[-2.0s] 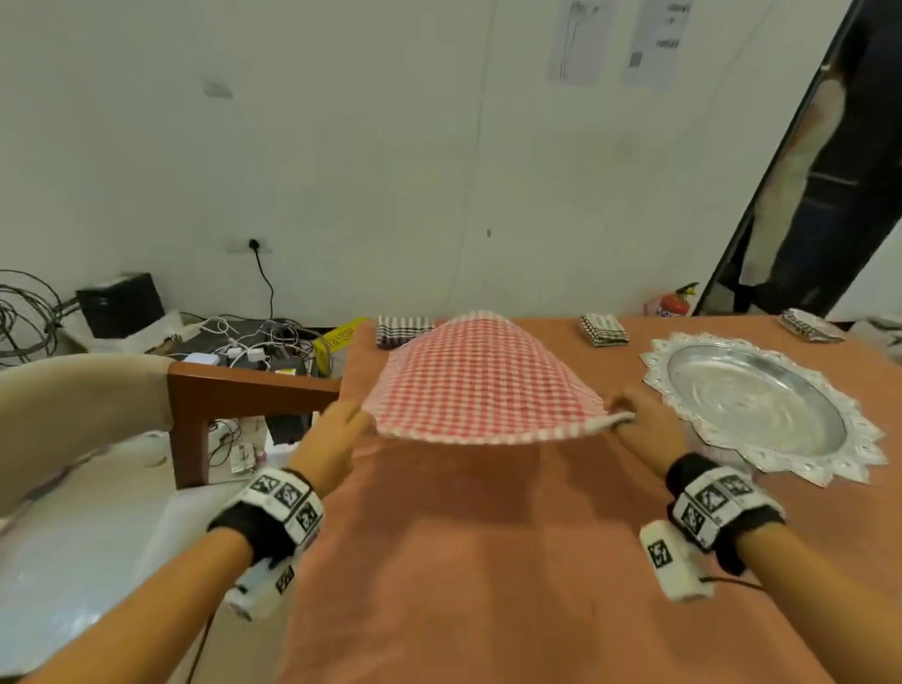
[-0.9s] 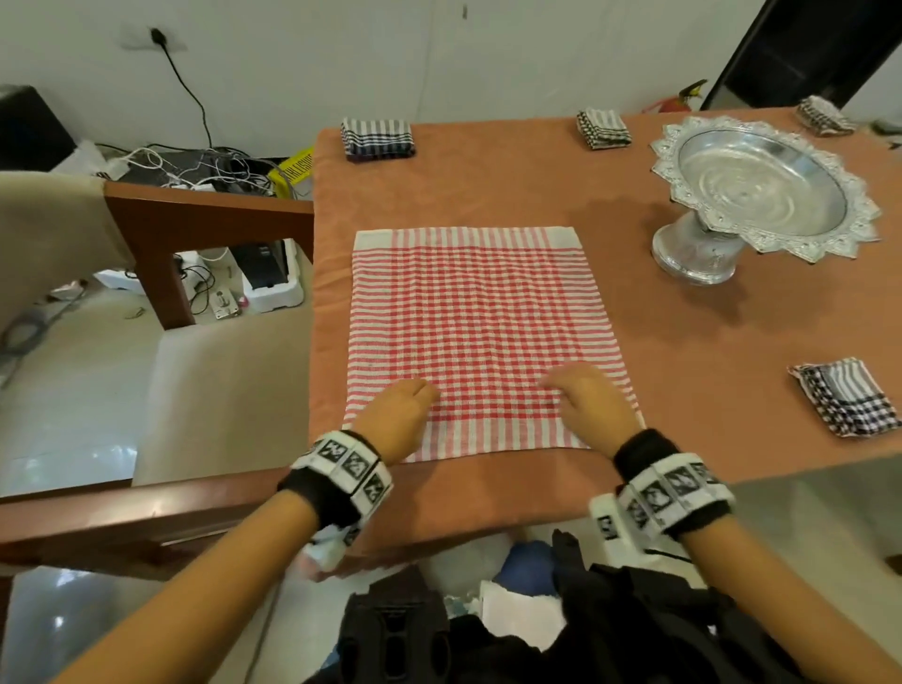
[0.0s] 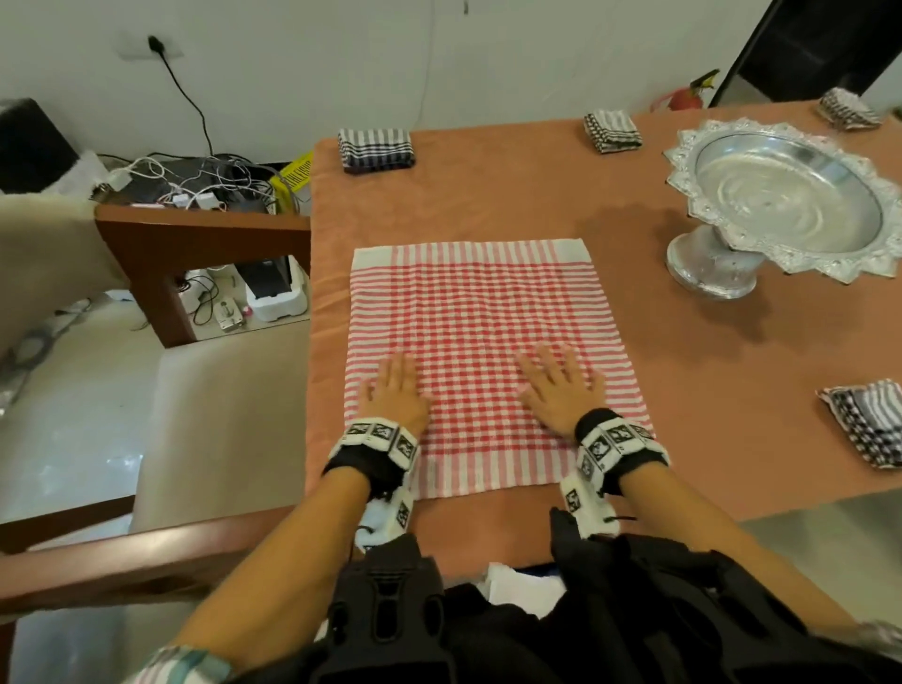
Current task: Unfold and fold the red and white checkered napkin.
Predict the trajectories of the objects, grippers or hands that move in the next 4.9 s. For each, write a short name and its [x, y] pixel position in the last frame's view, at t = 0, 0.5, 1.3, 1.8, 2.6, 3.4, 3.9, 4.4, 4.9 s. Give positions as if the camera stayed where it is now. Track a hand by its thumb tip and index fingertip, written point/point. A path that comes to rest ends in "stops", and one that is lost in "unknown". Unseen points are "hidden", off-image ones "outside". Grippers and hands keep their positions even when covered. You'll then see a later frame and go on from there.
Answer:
red and white checkered napkin: [482, 360] [482, 360] [482, 360] [482, 360] [482, 360] [484, 354] [484, 316] [485, 310] [483, 307]
left hand: [426, 390]/[408, 355] [411, 338]/[403, 305] [420, 277]/[418, 249] [404, 320]/[394, 291] [401, 450]/[377, 400] [365, 508]/[372, 486] [372, 298]/[378, 287] [365, 244]/[364, 250] [359, 260]/[356, 244]
right hand: [522, 387]/[520, 355] [532, 322]/[528, 296] [505, 267]/[502, 245] [533, 328]/[535, 302] [600, 444]/[636, 415] [639, 433]/[647, 437] [627, 309]/[611, 277] [593, 236]/[588, 245] [590, 245]/[589, 248]

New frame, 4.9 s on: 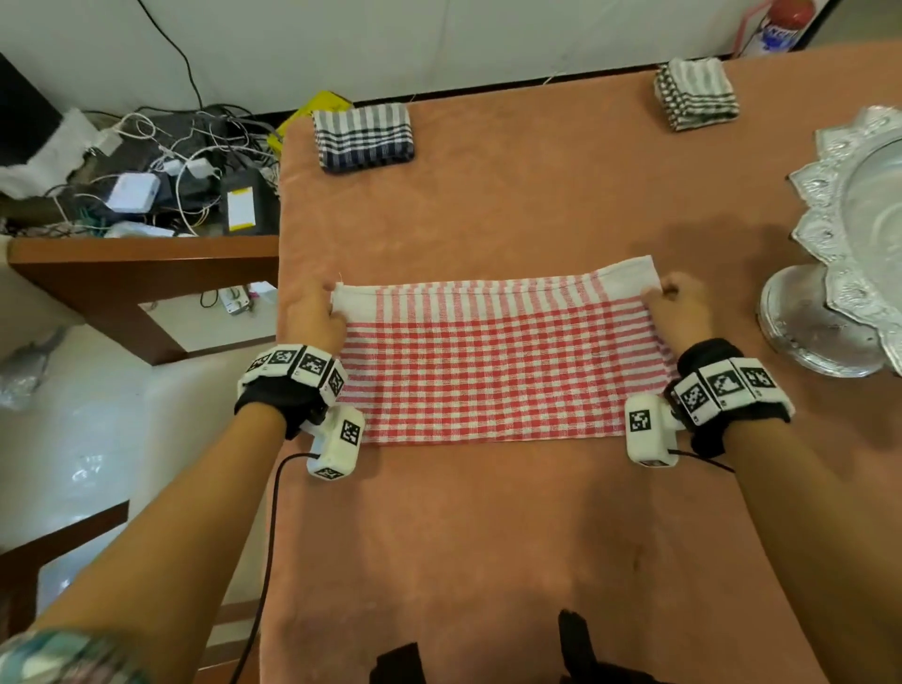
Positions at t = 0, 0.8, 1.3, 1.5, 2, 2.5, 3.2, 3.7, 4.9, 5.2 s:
red and white checkered napkin: [498, 360] [496, 354] [495, 355] [505, 385] [505, 391] [505, 391] [488, 385] [434, 390] [407, 408] [407, 408]
left hand: [334, 311]/[331, 286] [375, 418]/[346, 375] [328, 419]/[323, 417] [333, 448]/[326, 437] [488, 406]/[487, 359] [497, 372]/[492, 328] [642, 340]/[661, 328] [390, 327]/[383, 345] [365, 409]/[366, 359] [397, 407]/[399, 358]
right hand: [649, 290]/[647, 299] [656, 400]/[671, 398] [672, 414]/[680, 428] [698, 445]/[707, 460] [520, 408]/[501, 362] [573, 360]/[578, 315] [657, 429]/[682, 446] [396, 449]/[392, 454] [444, 459]/[462, 402] [432, 387]/[424, 337]

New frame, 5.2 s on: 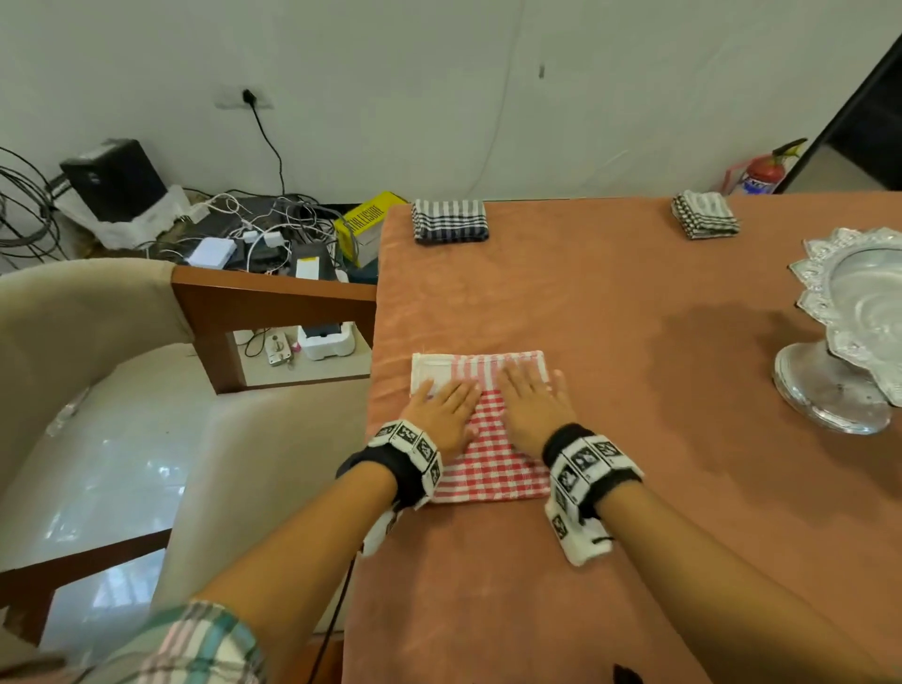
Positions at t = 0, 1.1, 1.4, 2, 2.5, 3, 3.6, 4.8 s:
red and white checkered napkin: [483, 426] [493, 472] [501, 505] [488, 492] [503, 486] [490, 486] [444, 490] [443, 556]
left hand: [475, 424]/[476, 385] [441, 528]/[441, 529] [428, 481]/[432, 483] [478, 518]/[476, 513] [481, 496]/[488, 448] [491, 504]/[491, 449] [348, 520]/[358, 471] [403, 592]/[399, 526]
right hand: [507, 409]/[500, 368] [584, 512]/[574, 523] [585, 503]/[570, 496] [525, 474]/[511, 439] [559, 479]/[585, 432] [505, 458]/[521, 458] [395, 490]/[406, 488] [451, 582]/[465, 522]

